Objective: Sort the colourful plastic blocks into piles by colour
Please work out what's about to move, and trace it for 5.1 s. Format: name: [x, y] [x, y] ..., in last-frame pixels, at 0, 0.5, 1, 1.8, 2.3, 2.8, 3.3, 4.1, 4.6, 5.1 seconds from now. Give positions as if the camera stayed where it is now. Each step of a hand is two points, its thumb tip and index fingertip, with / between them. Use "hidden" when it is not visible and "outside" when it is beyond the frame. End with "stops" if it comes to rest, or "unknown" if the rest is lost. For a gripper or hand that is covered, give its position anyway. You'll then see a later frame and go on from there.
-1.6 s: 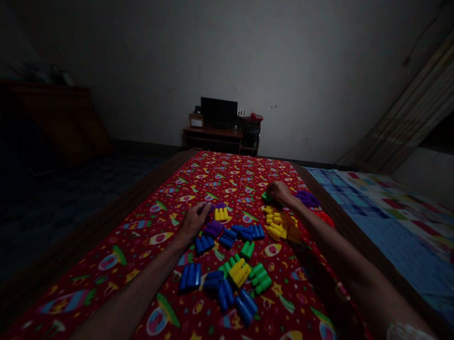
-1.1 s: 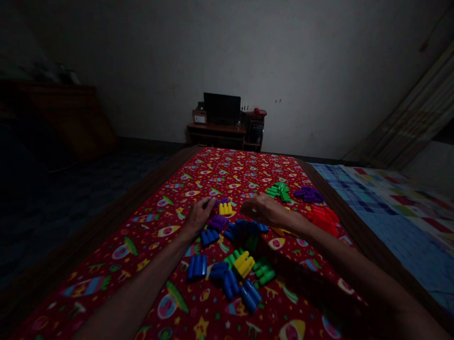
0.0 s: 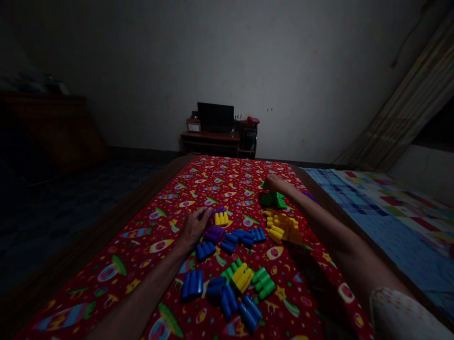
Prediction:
green plastic block: [237, 264] [237, 264] [236, 264] [252, 233] [275, 200] hidden hidden hidden hidden hidden
green plastic block: [263, 282] [263, 282] [263, 282] [263, 282] [263, 282] [263, 282] [268, 247] [272, 194] hidden hidden
green plastic block: [228, 274] [228, 274] [228, 274] [228, 274] [228, 274] [228, 274] [228, 274] [228, 274] [228, 284] [236, 271]
right hand: [266, 188]/[266, 185] [260, 191]/[262, 197] [246, 265]/[235, 271] [249, 225]/[246, 227] [280, 198]/[275, 201] [272, 240]/[265, 243] [274, 254]/[263, 239] [269, 187]/[267, 189] [228, 288]/[230, 282] [240, 263]/[228, 267]

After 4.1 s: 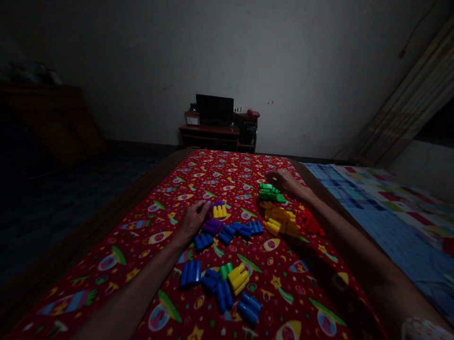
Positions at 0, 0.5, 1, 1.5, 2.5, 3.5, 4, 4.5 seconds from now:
green plastic block: [226, 271] [224, 273] [232, 262] [252, 199] [264, 194] hidden hidden hidden
right hand: [267, 181]/[265, 183] [225, 278]/[227, 272] [237, 255]/[225, 258] [255, 193]/[249, 191] [257, 186]/[252, 186] [306, 180]/[307, 185] [309, 190]/[303, 189] [262, 188]/[259, 192]

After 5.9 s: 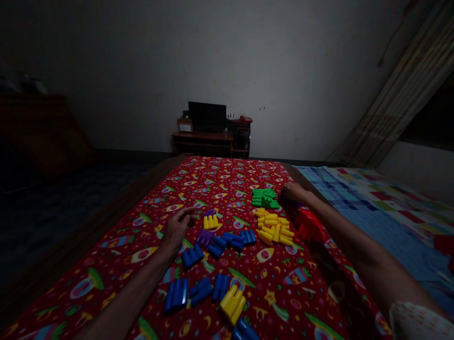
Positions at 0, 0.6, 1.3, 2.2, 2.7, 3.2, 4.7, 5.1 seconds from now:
purple plastic block: [210, 212] [210, 210] [285, 174] [305, 196] hidden hidden hidden hidden
purple plastic block: [205, 238] [205, 238] [205, 238] [205, 238] [205, 238] [202, 238] [312, 201] [315, 187]
right hand: [285, 191]/[284, 195] [219, 207]/[210, 209] [286, 181]/[288, 185] [307, 193]/[310, 200] unknown

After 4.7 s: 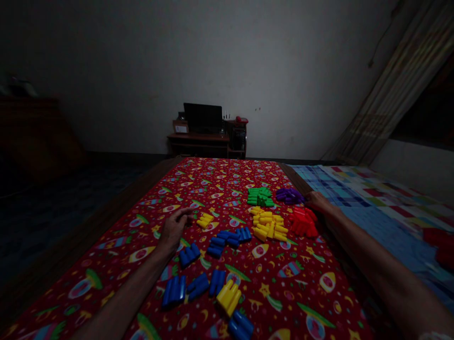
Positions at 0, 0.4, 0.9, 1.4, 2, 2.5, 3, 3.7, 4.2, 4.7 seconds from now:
purple plastic block: [305, 198] [307, 185] [289, 191] hidden hidden hidden hidden hidden hidden hidden
yellow plastic block: [229, 297] [229, 297] [229, 297] [229, 297] [229, 297] [212, 284] [217, 268] [232, 261] [281, 215] [281, 231]
yellow plastic block: [205, 220] [205, 220] [205, 220] [205, 220] [205, 220] [205, 220] [205, 220] [218, 244] [212, 241] [210, 237]
blue plastic block: [240, 326] [240, 326] [240, 326] [240, 326] [240, 324] [224, 314] [234, 316] stops
left hand: [188, 216]/[193, 211] [189, 216]/[193, 211] [189, 215]/[193, 211] [189, 215]/[193, 211] [209, 229]/[213, 220] [204, 259]/[213, 246] [214, 288]/[215, 269] [212, 243]/[218, 231] [217, 250]/[215, 231] [211, 243]/[209, 231]
right hand: [306, 203]/[302, 202] [307, 189]/[305, 187] [290, 191]/[287, 188] unknown

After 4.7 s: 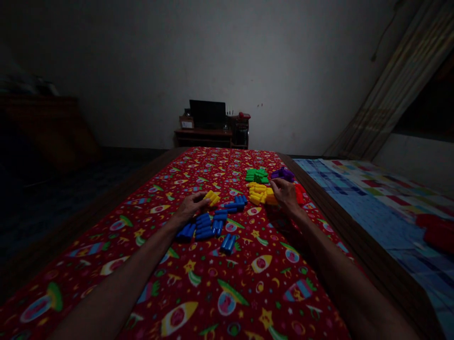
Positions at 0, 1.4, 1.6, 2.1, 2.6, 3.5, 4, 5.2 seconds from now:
yellow plastic block: [211, 198] [264, 190] [264, 190] hidden hidden hidden hidden hidden
blue plastic block: [240, 200] [240, 200] [240, 200] [235, 200] [228, 200] hidden hidden hidden
left hand: [212, 199]/[211, 196] [215, 198]/[215, 202] [215, 198]/[216, 202] [215, 198]/[216, 202] [215, 198]/[218, 199] [242, 225]/[244, 216] [236, 227]/[240, 216] [215, 208]/[213, 209]
right hand: [270, 183]/[267, 186] [266, 191]/[264, 192] [265, 188]/[262, 192] [233, 216]/[226, 206] [239, 204]/[233, 199] [281, 207]/[275, 206] [272, 220]/[266, 218] [243, 202]/[241, 205]

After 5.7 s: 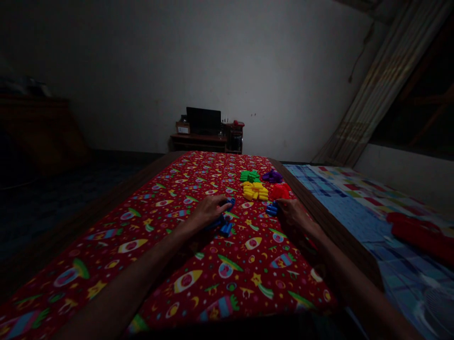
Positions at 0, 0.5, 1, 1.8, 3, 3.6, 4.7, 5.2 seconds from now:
blue plastic block: [226, 229] [226, 229] [226, 229] [226, 229] [226, 229] [234, 221] hidden hidden
left hand: [230, 204]/[229, 205] [241, 213]/[243, 217] [207, 212]/[207, 210] [236, 215]/[239, 209] [236, 221]/[239, 212] [229, 226]/[234, 221] [220, 224]/[226, 218] [247, 227]/[254, 215]
right hand: [280, 205]/[275, 207] [251, 218]/[244, 211] [288, 215]/[282, 212] [253, 219]/[248, 210] [272, 209]/[266, 204] [292, 215]/[288, 216] [281, 206]/[281, 203] [252, 225]/[248, 216]

